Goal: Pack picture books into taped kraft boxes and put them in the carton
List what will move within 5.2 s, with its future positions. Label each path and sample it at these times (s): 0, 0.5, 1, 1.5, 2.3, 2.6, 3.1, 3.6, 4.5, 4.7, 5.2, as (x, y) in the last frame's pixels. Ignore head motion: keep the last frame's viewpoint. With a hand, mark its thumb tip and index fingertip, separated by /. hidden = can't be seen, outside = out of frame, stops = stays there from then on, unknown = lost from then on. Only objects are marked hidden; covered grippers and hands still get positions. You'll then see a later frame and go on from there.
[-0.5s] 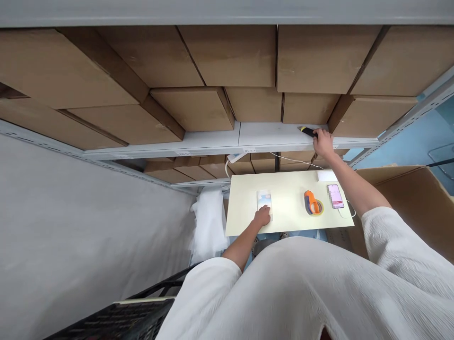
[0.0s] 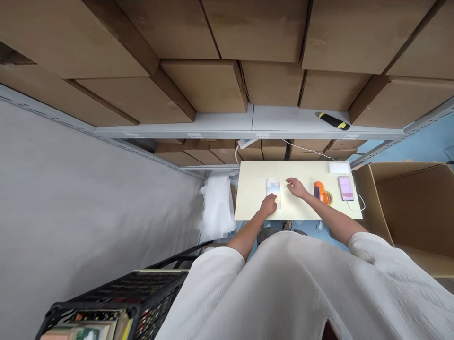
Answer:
small wrapped picture book bundle: (273, 193) (273, 193) (261, 194) (259, 194) (250, 182) (248, 177) (247, 179) (251, 177) stops
left hand: (274, 204)/(277, 197) (274, 205)/(274, 198) (257, 196)/(256, 189) unknown
right hand: (288, 185)/(284, 182) (276, 194)/(278, 195) (266, 198)/(268, 195) (266, 199)/(267, 195) (257, 185)/(258, 181) (255, 180)/(255, 177) (258, 184)/(256, 183) (268, 193)/(266, 192) (252, 223)/(250, 223) (238, 243)/(235, 243) outside

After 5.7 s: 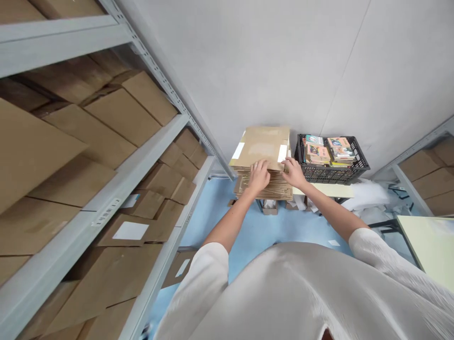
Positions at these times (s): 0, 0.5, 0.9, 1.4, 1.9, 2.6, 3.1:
small kraft box with white labels: (262, 147) (262, 145) (291, 139) (366, 169) outside outside outside
left hand: (267, 173)/(271, 163) (260, 166)/(267, 154) (287, 161)/(298, 152) (365, 189)/(379, 187) (442, 239)/outside outside (431, 225)/(439, 229)
right hand: (282, 172)/(280, 163) (280, 166)/(274, 158) (306, 164)/(303, 154) (386, 198)/(380, 188) outside outside outside

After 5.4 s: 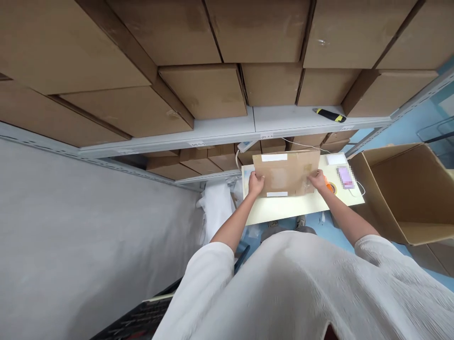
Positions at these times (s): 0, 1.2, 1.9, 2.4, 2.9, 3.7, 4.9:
small kraft box with white labels: (285, 175) (291, 174) (291, 176) (293, 177) (290, 185) stops
orange and blue tape dispenser: (329, 188) (329, 188) (329, 188) (329, 188) (329, 188) (324, 184) (305, 166)
left hand: (262, 176)/(259, 172) (277, 173)/(274, 170) (279, 172)/(272, 163) (282, 171)/(276, 163) (280, 180)/(274, 173) (294, 188)/(294, 179) (295, 188)/(294, 178)

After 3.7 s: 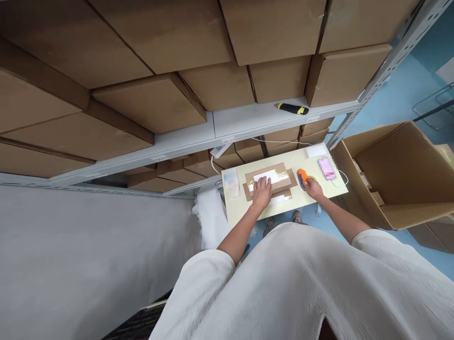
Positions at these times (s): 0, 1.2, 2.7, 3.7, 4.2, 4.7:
orange and blue tape dispenser: (304, 179) (271, 168) (284, 172) (269, 175) (258, 175) (253, 178)
left hand: (270, 188)/(271, 179) (271, 188)/(271, 178) (270, 167)/(268, 166) unknown
right hand: (306, 185)/(304, 184) (282, 167)/(280, 166) (288, 178)/(297, 171) (280, 177)/(277, 170) (273, 175)/(272, 170) (269, 177)/(267, 171)

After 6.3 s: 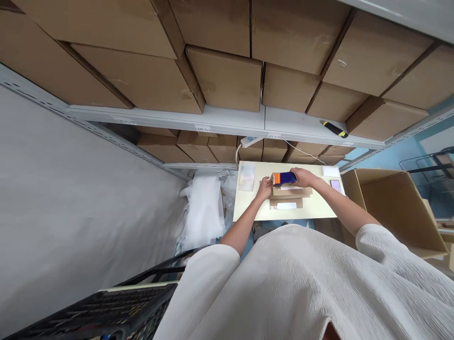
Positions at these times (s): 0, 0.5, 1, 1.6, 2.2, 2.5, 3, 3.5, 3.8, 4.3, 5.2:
orange and blue tape dispenser: (284, 178) (286, 179) (305, 178) (315, 181) (333, 182) (324, 183) (317, 182) (316, 186) (324, 188) (323, 189) (325, 195)
left hand: (273, 185)/(270, 176) (280, 196)/(276, 174) (279, 195)/(275, 174) (292, 199)/(292, 173) (289, 197)/(290, 172) (289, 198)/(290, 172) (289, 198)/(290, 172) (290, 198)/(291, 172) (291, 198)/(291, 172) (293, 198)/(291, 173) (282, 180)/(275, 171)
right hand: (292, 184)/(291, 176) (293, 185)/(292, 177) (312, 183)/(311, 177) (318, 186)/(318, 180) (338, 188)/(337, 182) (333, 187)/(327, 181) (321, 188)/(317, 179) (312, 193)/(317, 185) (324, 186)/(328, 190) (322, 195)/(324, 194) (305, 180)/(309, 172)

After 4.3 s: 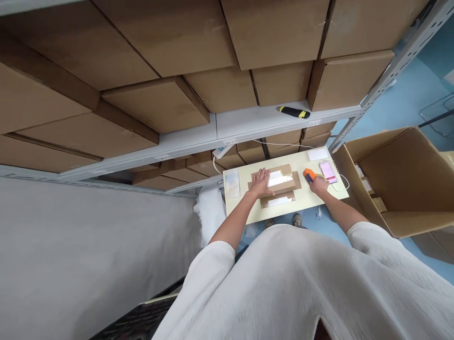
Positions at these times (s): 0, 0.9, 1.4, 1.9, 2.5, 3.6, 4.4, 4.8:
small kraft box with white labels: (276, 183) (273, 184) (270, 174) stops
left hand: (276, 195)/(270, 170) (261, 180)/(254, 172) (251, 171)/(250, 166) (258, 191)/(254, 187) (258, 181)/(252, 173) (258, 180)/(260, 184) (265, 198)/(263, 193) (262, 191)/(260, 182)
right hand: (311, 182)/(314, 180) (284, 174)/(289, 163) (286, 163)/(290, 157) (288, 182)/(291, 182) (285, 174)/(288, 169) (289, 168)/(285, 166) (284, 188)/(277, 164) (282, 186)/(278, 163)

